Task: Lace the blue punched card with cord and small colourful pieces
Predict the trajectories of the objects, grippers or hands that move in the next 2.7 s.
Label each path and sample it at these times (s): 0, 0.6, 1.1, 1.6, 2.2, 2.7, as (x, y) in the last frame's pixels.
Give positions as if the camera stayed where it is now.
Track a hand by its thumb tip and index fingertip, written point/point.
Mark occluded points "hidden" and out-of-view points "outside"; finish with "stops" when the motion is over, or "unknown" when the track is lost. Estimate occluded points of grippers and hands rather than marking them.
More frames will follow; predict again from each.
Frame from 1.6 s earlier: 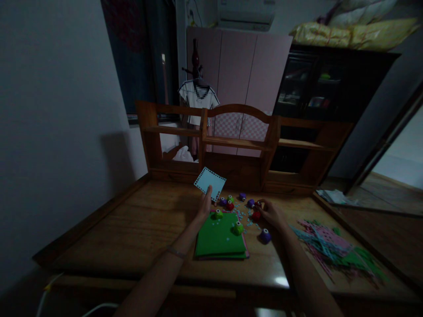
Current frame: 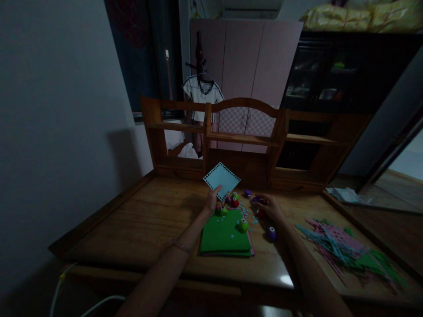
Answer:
small purple craft punch: (256, 200) (259, 193) (261, 187) (249, 188) (234, 189) (234, 190)

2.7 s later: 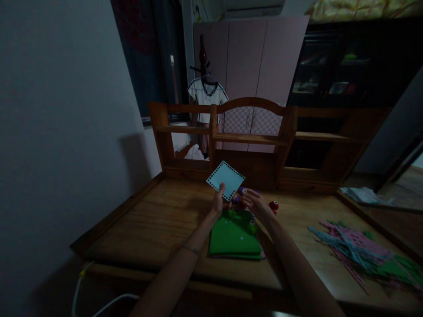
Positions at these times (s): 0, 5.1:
light blue punched card: (225, 179) (240, 188)
small purple craft punch: (242, 191) (261, 196)
right hand: (244, 194)/(243, 190) (251, 194)/(252, 193)

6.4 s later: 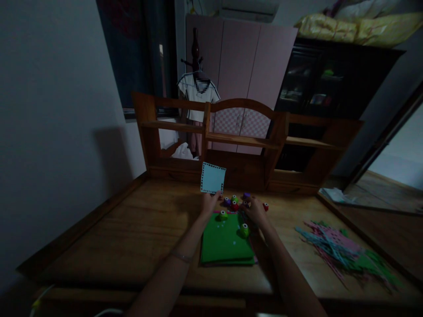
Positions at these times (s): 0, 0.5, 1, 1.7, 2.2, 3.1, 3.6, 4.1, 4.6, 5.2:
light blue punched card: (213, 178) (214, 179) (219, 179) (226, 178) (227, 179) (231, 182) (232, 183) (233, 185) stops
small green craft punch: (243, 231) (243, 231) (250, 185) (239, 193) (236, 195) (236, 198) stops
right hand: (243, 205)/(243, 201) (246, 225)/(249, 222) (250, 189)/(253, 189) (242, 193)/(239, 189) (240, 194)/(237, 192) (239, 196)/(239, 200) (239, 196)/(240, 202) (238, 197)/(238, 201) (238, 197)/(239, 203) (239, 197)/(238, 199)

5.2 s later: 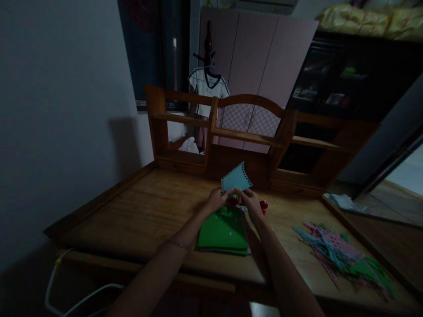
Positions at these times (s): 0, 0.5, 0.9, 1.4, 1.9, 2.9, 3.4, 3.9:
light blue punched card: (237, 179) (234, 176) (235, 178) (235, 179) (235, 179) (236, 180) (232, 180) (226, 175)
right hand: (238, 191)/(238, 194) (241, 189)/(240, 193) (240, 188)/(239, 192) (240, 189)/(239, 194) (240, 189)/(238, 194) (239, 191)/(241, 199) (238, 192)/(241, 199) (246, 185)/(240, 188)

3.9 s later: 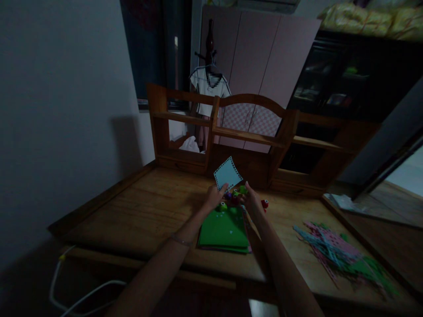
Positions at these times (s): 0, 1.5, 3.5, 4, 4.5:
light blue punched card: (227, 174) (240, 179) (240, 177) (240, 176) (234, 177)
right hand: (247, 185)/(241, 188) (252, 185)/(249, 185) (252, 185)/(248, 185) (254, 185)/(249, 184) (247, 187)/(244, 185)

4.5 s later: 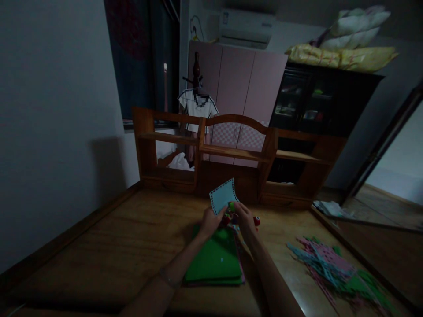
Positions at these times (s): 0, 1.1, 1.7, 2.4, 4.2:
light blue punched card: (223, 195) (215, 193) stops
small green craft punch: (232, 207) (241, 204) (240, 204) (239, 206) (254, 207)
left hand: (226, 208)/(226, 209) (214, 200)/(219, 209) stops
right hand: (236, 205)/(233, 204) (246, 202)/(244, 203) (243, 203)/(242, 202) (243, 202)/(237, 201) (256, 202)/(254, 205)

